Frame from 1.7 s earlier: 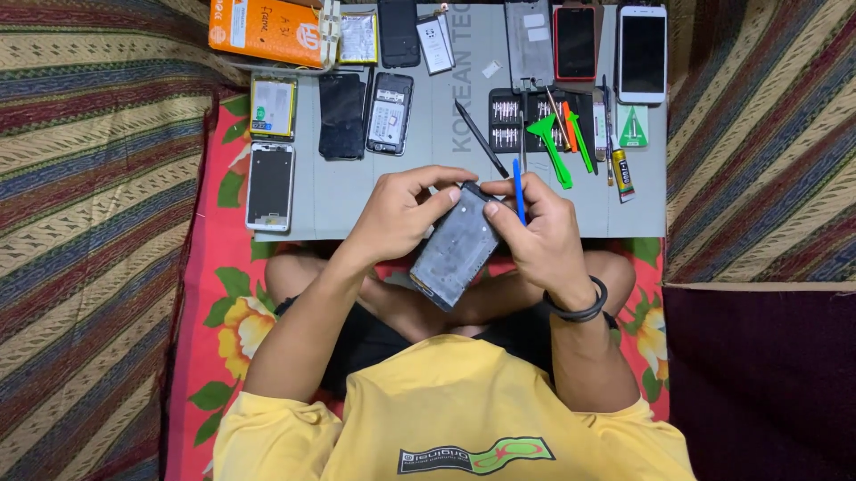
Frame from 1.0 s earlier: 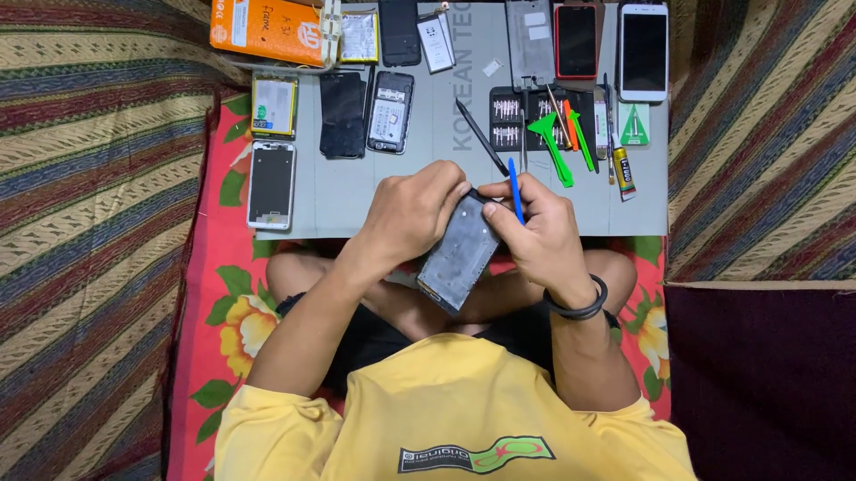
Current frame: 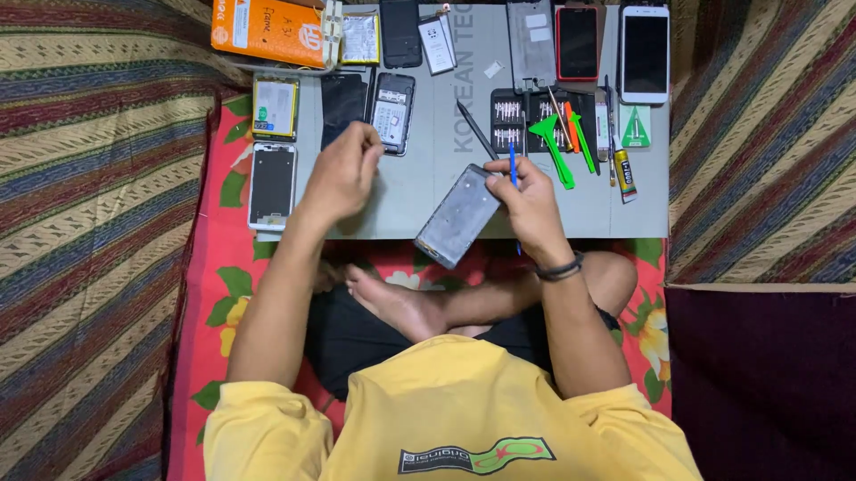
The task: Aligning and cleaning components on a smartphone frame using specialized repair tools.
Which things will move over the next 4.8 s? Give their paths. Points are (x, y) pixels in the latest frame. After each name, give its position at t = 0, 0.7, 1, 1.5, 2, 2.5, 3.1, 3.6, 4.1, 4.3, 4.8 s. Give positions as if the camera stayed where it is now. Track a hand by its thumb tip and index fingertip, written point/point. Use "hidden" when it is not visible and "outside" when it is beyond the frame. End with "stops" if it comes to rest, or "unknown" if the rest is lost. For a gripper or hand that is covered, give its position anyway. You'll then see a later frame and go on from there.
gray and black smartphone frame: (459, 216) (458, 216) (457, 208) (469, 169) (381, 195) (363, 197) (370, 198) (373, 196) (375, 195) (374, 195) (383, 184)
blue plastic pry tool: (515, 195) (503, 196) (506, 197) (531, 201) (532, 162) (496, 147) stops
gold precision screwdriver: (560, 119) (560, 119) (560, 119) (560, 119) (560, 119) (560, 119) (560, 119) (561, 113) (581, 105) (637, 96) (641, 130)
left hand: (376, 146)/(376, 145) (284, 45)/(288, 28) (276, 33)/(273, 68) (432, 189)/(402, 137) (335, 179)/(375, 153) (336, 177)/(354, 175) (347, 179)/(362, 175) (355, 177)/(366, 170) (357, 174)/(367, 170) (356, 172)/(367, 169) (334, 159)/(365, 127)
right hand: (491, 181)/(487, 169) (483, 190)/(480, 182) (486, 186)/(482, 174) (507, 183)/(517, 152) (528, 170)/(502, 170) (498, 146)/(498, 121) (571, 141)/(574, 133) (570, 133)/(574, 127) (584, 126)/(589, 128) (632, 117)/(628, 116) (652, 131)/(655, 92)

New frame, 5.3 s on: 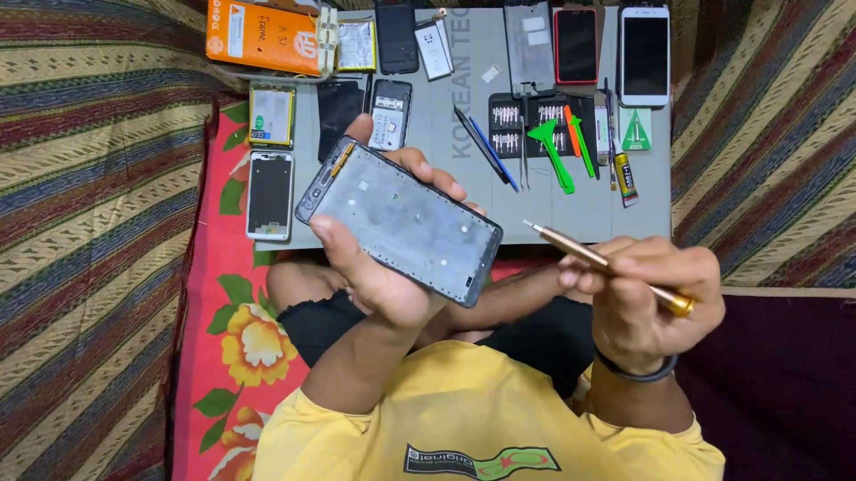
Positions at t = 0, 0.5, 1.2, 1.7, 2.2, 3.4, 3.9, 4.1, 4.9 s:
gray and black smartphone frame: (399, 222) (394, 222) (400, 234) (397, 230) (394, 231) (404, 275) stops
gold precision screwdriver: (611, 269) (572, 276) (567, 281) (565, 276) (569, 269) (565, 284) (565, 284) (567, 286) (552, 286)
left hand: (316, 225)/(364, 121) (306, 229)/(360, 126) (328, 277)/(349, 138) (323, 261)/(354, 136) (310, 257)/(350, 133) (429, 327)/(323, 228) (432, 337)/(317, 239) (425, 332)/(320, 229) (419, 338)/(315, 231)
right hand: (621, 287)/(632, 266) (583, 282)/(595, 279) (570, 282)/(584, 280) (570, 286)/(595, 282) (587, 279)/(580, 271) (567, 303)/(581, 282) (569, 300)/(580, 281) (573, 306)/(582, 283) (552, 306)/(565, 286)

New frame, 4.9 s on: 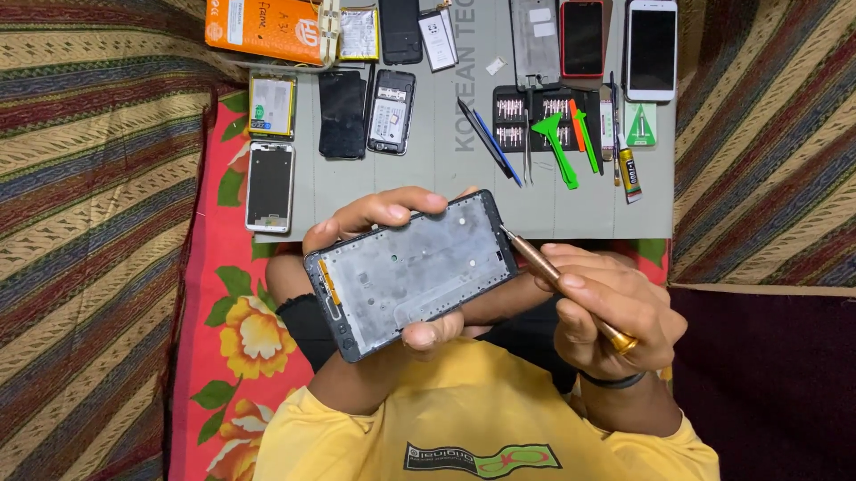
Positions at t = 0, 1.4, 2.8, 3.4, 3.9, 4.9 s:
gray and black smartphone frame: (411, 274) (412, 268) (413, 259) (417, 263) (422, 262) (415, 242)
gold precision screwdriver: (568, 287) (567, 277) (592, 262) (598, 264) (589, 265) (578, 243)
left hand: (428, 338)/(322, 227) (435, 316)/(328, 211) (371, 304)/(348, 178) (385, 315)/(347, 180) (387, 309)/(352, 184) (361, 271)/(362, 160)
right hand: (562, 306)/(575, 286) (562, 295)/(573, 276) (602, 271)/(604, 254) (610, 271)/(612, 256) (593, 268)/(598, 255) (596, 256)/(593, 236)

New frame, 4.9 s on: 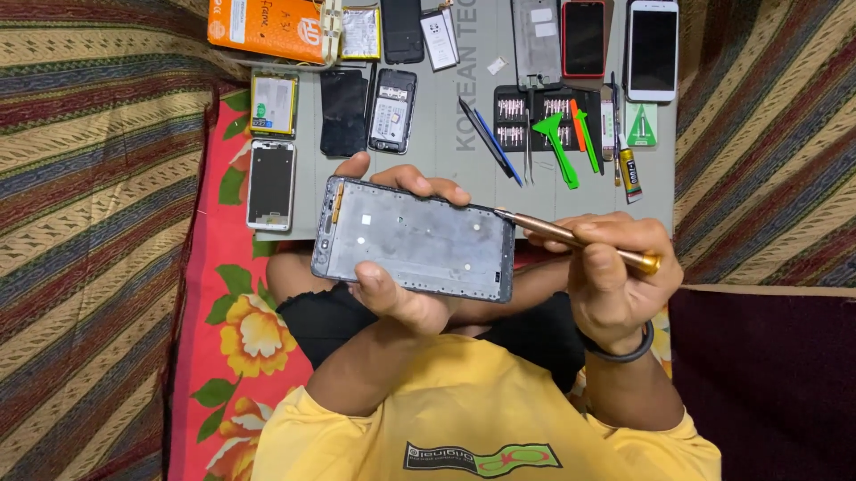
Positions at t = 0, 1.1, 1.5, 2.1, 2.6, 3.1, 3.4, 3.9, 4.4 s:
gray and black smartphone frame: (415, 239) (420, 267) (420, 260) (412, 248) (426, 244) (424, 235) (422, 230) (419, 228) (429, 277)
gold precision screwdriver: (578, 240) (585, 252) (587, 250) (585, 248) (598, 252) (574, 234) (579, 221) (562, 221) (547, 239)
left hand: (362, 268)/(362, 158) (398, 318)/(349, 188) (388, 310)/(353, 182) (369, 288)/(356, 172) (373, 265)/(379, 158) (363, 247)/(382, 151) (367, 240)/(383, 149) (367, 239)/(380, 147) (439, 339)/(371, 201)
right hand: (596, 254)/(593, 233) (591, 261)/(595, 246) (593, 259)/(598, 242) (593, 258)/(596, 241) (616, 271)/(620, 252) (590, 241)/(587, 214) (588, 226)/(582, 189) (557, 230)/(565, 204) (527, 241)/(515, 216)

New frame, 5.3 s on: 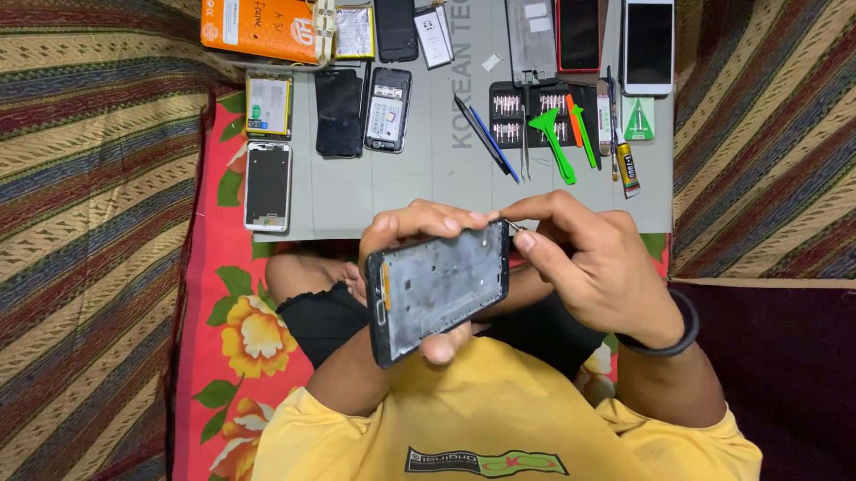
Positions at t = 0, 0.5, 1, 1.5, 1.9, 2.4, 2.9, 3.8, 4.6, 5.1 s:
gray and black smartphone frame: (437, 287) (427, 273) (426, 256) (430, 252) (432, 257) (433, 259) (428, 244) (412, 220) (423, 229) (432, 227)
left hand: (437, 359)/(382, 219) (409, 319)/(380, 193) (406, 295)/(391, 172) (411, 288)/(394, 171) (413, 296)/(391, 176) (411, 296)/(396, 176) (414, 271)/(402, 158) (370, 223)/(386, 139) (398, 241)/(397, 146) (420, 238)/(410, 146)
right hand: (527, 244)/(509, 220) (522, 244)/(507, 223) (516, 247)/(513, 233) (526, 247)/(502, 221) (523, 246)/(505, 220) (518, 246)/(508, 227) (513, 246)/(508, 229) (528, 239)/(524, 217) (498, 237)/(507, 221) (508, 228)/(509, 217)

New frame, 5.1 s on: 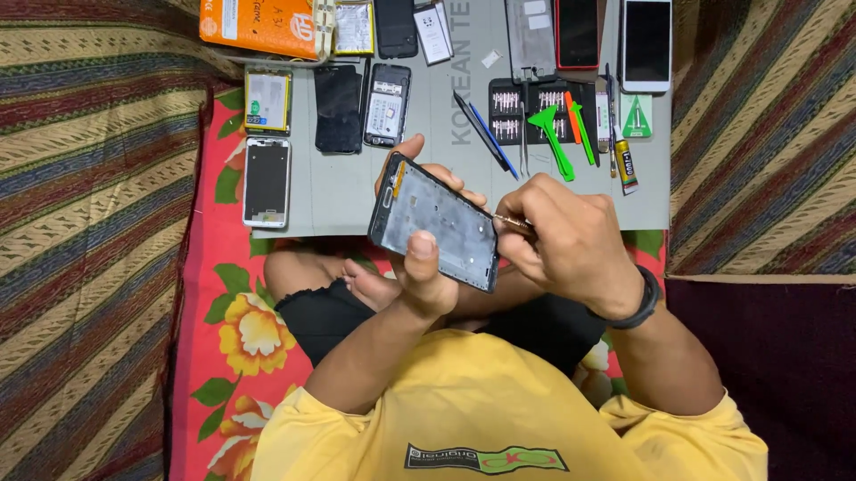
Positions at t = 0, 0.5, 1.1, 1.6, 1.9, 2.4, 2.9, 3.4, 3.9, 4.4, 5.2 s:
gray and black smartphone frame: (433, 224) (427, 209) (434, 214) (426, 209) (420, 204) (440, 198) (490, 168) (499, 159) (481, 180) (492, 175) (478, 195)
gold precision screwdriver: (527, 230) (532, 201) (528, 205) (540, 187) (570, 159) (547, 198) (565, 208) (559, 216) (547, 236) (557, 234) (552, 265)
left hand: (421, 234)/(411, 144) (390, 197)/(417, 136) (422, 220)/(405, 129) (388, 207)/(400, 126) (358, 184)/(399, 120) (377, 189)/(419, 124) (423, 186)/(429, 143) (484, 214)/(443, 136) (459, 183)/(467, 167) (431, 177)/(468, 176) (436, 177)/(462, 153)
right hand: (508, 226)/(509, 215) (509, 204)/(503, 212) (503, 204)/(499, 209) (521, 193)/(517, 209) (547, 158)/(546, 191) (519, 205)/(510, 186) (538, 209)/(532, 193) (530, 216)/(531, 196) (513, 238)/(515, 216) (525, 238)/(529, 217) (509, 261)/(516, 241)

